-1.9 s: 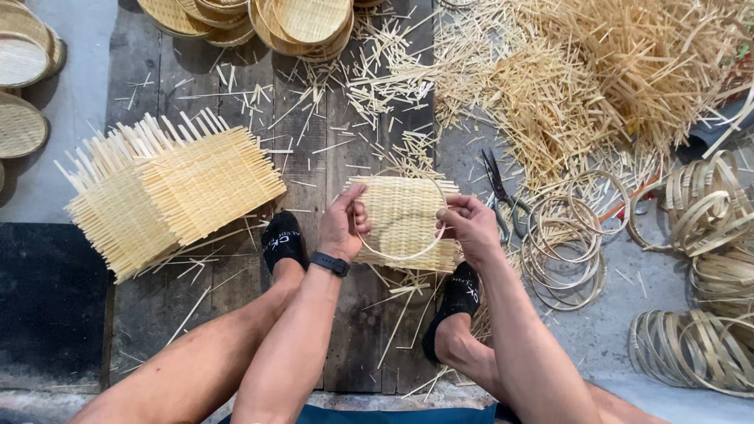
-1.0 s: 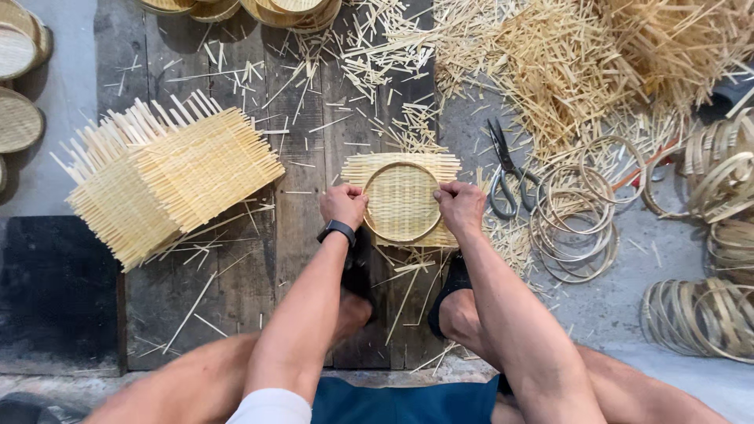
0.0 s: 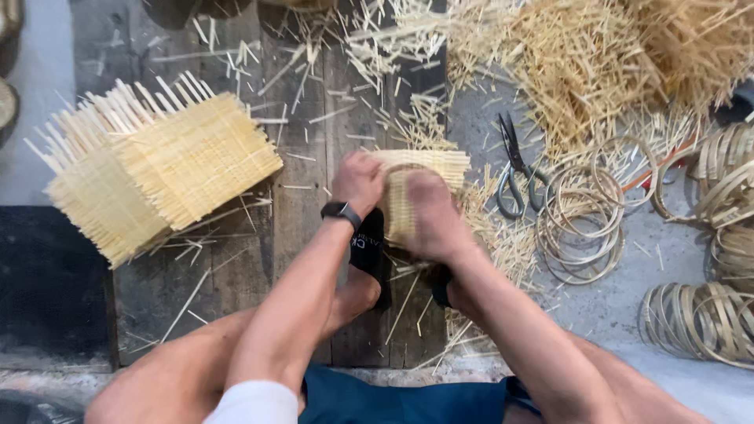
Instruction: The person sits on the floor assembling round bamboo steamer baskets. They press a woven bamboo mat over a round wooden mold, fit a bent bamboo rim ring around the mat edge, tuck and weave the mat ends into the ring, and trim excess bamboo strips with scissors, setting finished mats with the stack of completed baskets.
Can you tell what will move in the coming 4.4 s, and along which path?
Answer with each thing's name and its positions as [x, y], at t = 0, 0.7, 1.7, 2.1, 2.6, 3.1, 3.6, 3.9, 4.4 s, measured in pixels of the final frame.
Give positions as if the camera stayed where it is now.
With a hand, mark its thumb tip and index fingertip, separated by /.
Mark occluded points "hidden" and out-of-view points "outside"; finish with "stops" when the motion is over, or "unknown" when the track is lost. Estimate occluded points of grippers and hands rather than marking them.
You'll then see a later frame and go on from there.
woven bamboo mat: [406, 194] [408, 205] [415, 212] [412, 196] [417, 191] [416, 195] stops
round wooden mold: hidden hidden [401, 205] [401, 200] [410, 194] [411, 198] [418, 204] [414, 196] [419, 202]
dark metal scissors: [517, 168] [517, 168] [511, 172] [517, 170] [500, 225] [469, 203] [460, 195] [470, 197] [456, 192]
left hand: [382, 168]/[382, 168] [399, 161]/[400, 162] [376, 244]/[390, 231] [424, 232]/[397, 175] [426, 233]/[419, 171] [421, 223]/[399, 175] [409, 233]/[428, 185] [433, 214]/[411, 179] [424, 226]/[424, 189]
right hand: [401, 233]/[414, 184] [411, 168]/[412, 158] [496, 216]/[500, 208] [510, 203]/[538, 170] [485, 233]/[505, 232] [477, 212]/[490, 203] [470, 211]/[490, 196] [475, 213]/[499, 196] [470, 208]/[491, 199]

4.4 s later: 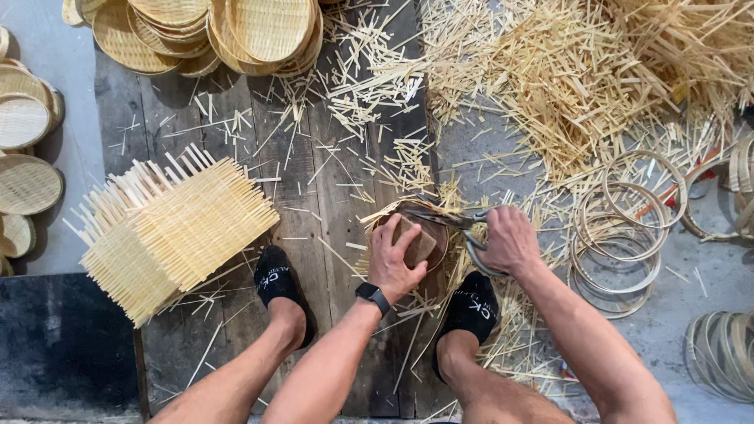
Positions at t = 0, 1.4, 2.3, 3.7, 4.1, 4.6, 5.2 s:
woven bamboo mat: [410, 238] [407, 235] [404, 237] [422, 248] [417, 250] [415, 242] [405, 229]
round wooden mold: [415, 239] [412, 239] [408, 239] [422, 254] [418, 250] [415, 239] [425, 241]
dark metal scissors: [459, 223] [474, 228] [464, 225] [516, 199] stops
left hand: [423, 264]/[417, 226] [410, 258]/[406, 215] [418, 260]/[405, 217] [416, 216]/[410, 209] [384, 241]/[381, 239] [383, 244]/[384, 239] [395, 250]/[388, 236]
right hand: [477, 238]/[500, 225] [481, 233]/[498, 224] [476, 232]/[494, 220] [450, 232]/[452, 230] [449, 252]/[445, 249] [447, 250]/[438, 251] [441, 255]/[454, 228]

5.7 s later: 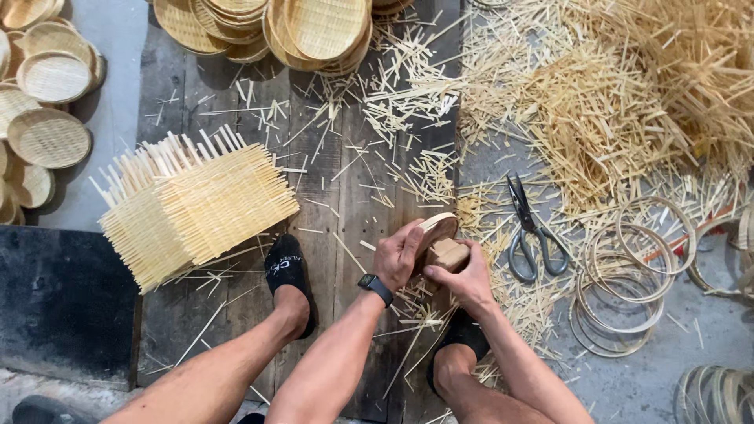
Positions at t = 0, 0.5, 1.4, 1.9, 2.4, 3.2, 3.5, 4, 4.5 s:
woven bamboo mat: [431, 232] [331, 16] [326, 23] stops
bamboo rim ring: [431, 232] [331, 16] hidden hidden hidden hidden hidden hidden hidden
woven bamboo mat with long spokes: [227, 203] [227, 203] [226, 192] [339, 171] [411, 243] stops
bamboo rim ring: hidden hidden hidden hidden [652, 231] [661, 242] [578, 281] [457, 324] [426, 337]
round wooden mold: [443, 250] [474, 256] [409, 240] [405, 245] hidden hidden hidden hidden hidden
left hand: [414, 231]/[416, 224] [310, 120]/[338, 132] [251, 217]/[245, 203] [345, 225]/[353, 211] [371, 243]/[353, 231] [347, 234]/[317, 216] [380, 206]/[385, 205] [424, 241]/[441, 255] [395, 205]/[401, 259]
right hand: [430, 272]/[459, 243] [495, 268]/[487, 242] [455, 257]/[446, 263] [497, 244]/[464, 243] [447, 253]/[449, 243] [622, 264]/[633, 252] [565, 269]/[550, 262] [466, 262]/[469, 237] [421, 260]/[413, 258]

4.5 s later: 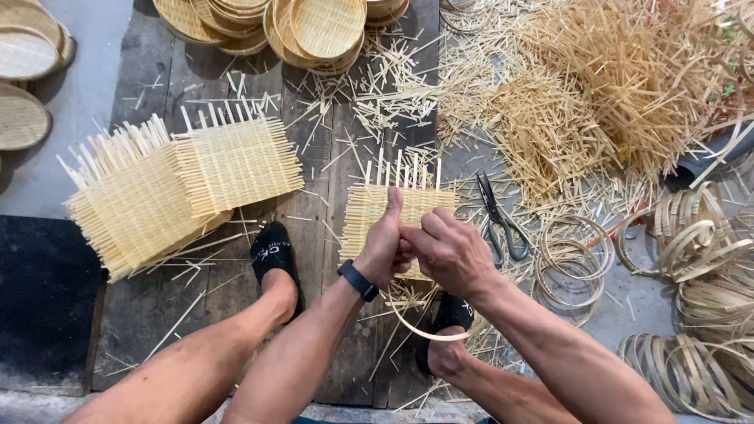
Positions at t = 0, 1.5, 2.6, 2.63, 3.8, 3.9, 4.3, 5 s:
woven bamboo mat with long spokes: [395, 226] [395, 226] [395, 226] [395, 226] [410, 227] [403, 227] [398, 244] [401, 242]
bamboo rim ring: [431, 291] [398, 234] [396, 238] [396, 238] [404, 232] [404, 231] [399, 241] [402, 244]
left hand: [390, 191]/[395, 239] [365, 203]/[362, 210] [360, 223]/[357, 221] [361, 223]/[357, 221] [394, 207]/[394, 205] [395, 206]/[395, 206] [391, 208]/[388, 216] [389, 274]/[397, 267]
right hand: [415, 236]/[409, 234] [435, 228]/[435, 225] [428, 231]/[434, 227] [429, 231]/[434, 227] [381, 275]/[382, 237] [390, 249]/[390, 223] [403, 211]/[402, 216] [500, 252]/[502, 244]

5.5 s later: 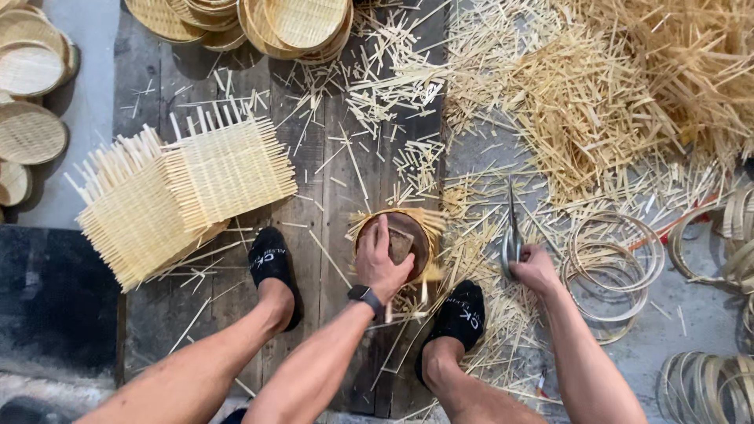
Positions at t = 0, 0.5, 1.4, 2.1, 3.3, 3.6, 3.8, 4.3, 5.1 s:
round wooden mold: [395, 244] [404, 244] [412, 250] [404, 242] [405, 248] [406, 250] [406, 251] [405, 248] [408, 256]
dark metal scissors: [512, 233] [473, 256] [461, 239] [467, 240] [480, 237] [471, 238] [470, 235] [464, 237] [460, 240]
left hand: [412, 256]/[382, 211] [410, 270]/[405, 219] [415, 276]/[421, 231] [417, 268]/[395, 226] [413, 276]/[403, 227] [407, 273]/[410, 228] [401, 278]/[413, 233] [423, 268]/[389, 220] [402, 277]/[416, 228]
right hand: [504, 264]/[516, 249] [472, 274]/[497, 257] [476, 252]/[497, 236] [477, 249]/[497, 245] [488, 238]/[499, 238] [487, 245]/[496, 241] [475, 250]/[496, 236] [470, 246]/[494, 234] [474, 253]/[498, 241]

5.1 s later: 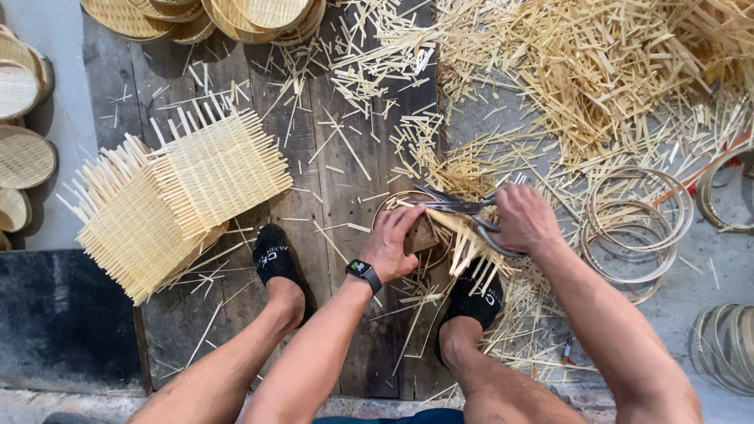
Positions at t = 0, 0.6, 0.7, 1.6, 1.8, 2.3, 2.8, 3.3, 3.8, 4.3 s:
woven bamboo mat with long spokes: [412, 230] [411, 232] [412, 233] [418, 240] [416, 241] [417, 233] [414, 229] [411, 222] outside outside
bamboo rim ring: [412, 230] [411, 232] [412, 233] [418, 240] [416, 241] [417, 233] [414, 229] [411, 222] outside outside
round wooden mold: [416, 233] [409, 235] [409, 235] [415, 243] [412, 240] [414, 229] [417, 225] [457, 237] [464, 228] [411, 222]
dark metal scissors: [469, 211] [531, 182] [537, 190] stops
comb-like bamboo offcut: [468, 243] [468, 243] [476, 238] [592, 34] stops
left hand: [412, 256]/[420, 204] [388, 195]/[377, 187] [394, 206]/[373, 191] [407, 194]/[399, 190] [382, 221]/[375, 221] [380, 230]/[382, 228] [391, 236]/[391, 231] [384, 201]/[391, 205] [347, 136]/[364, 151] [377, 199]/[370, 187]
right hand: [485, 222]/[510, 207] [503, 223]/[530, 198] [472, 250]/[487, 242] [450, 224]/[453, 226] [452, 243]/[453, 243] [451, 242]/[446, 243] [454, 236]/[447, 239] [480, 228]/[463, 220] [495, 225]/[469, 216] [437, 225]/[434, 228]

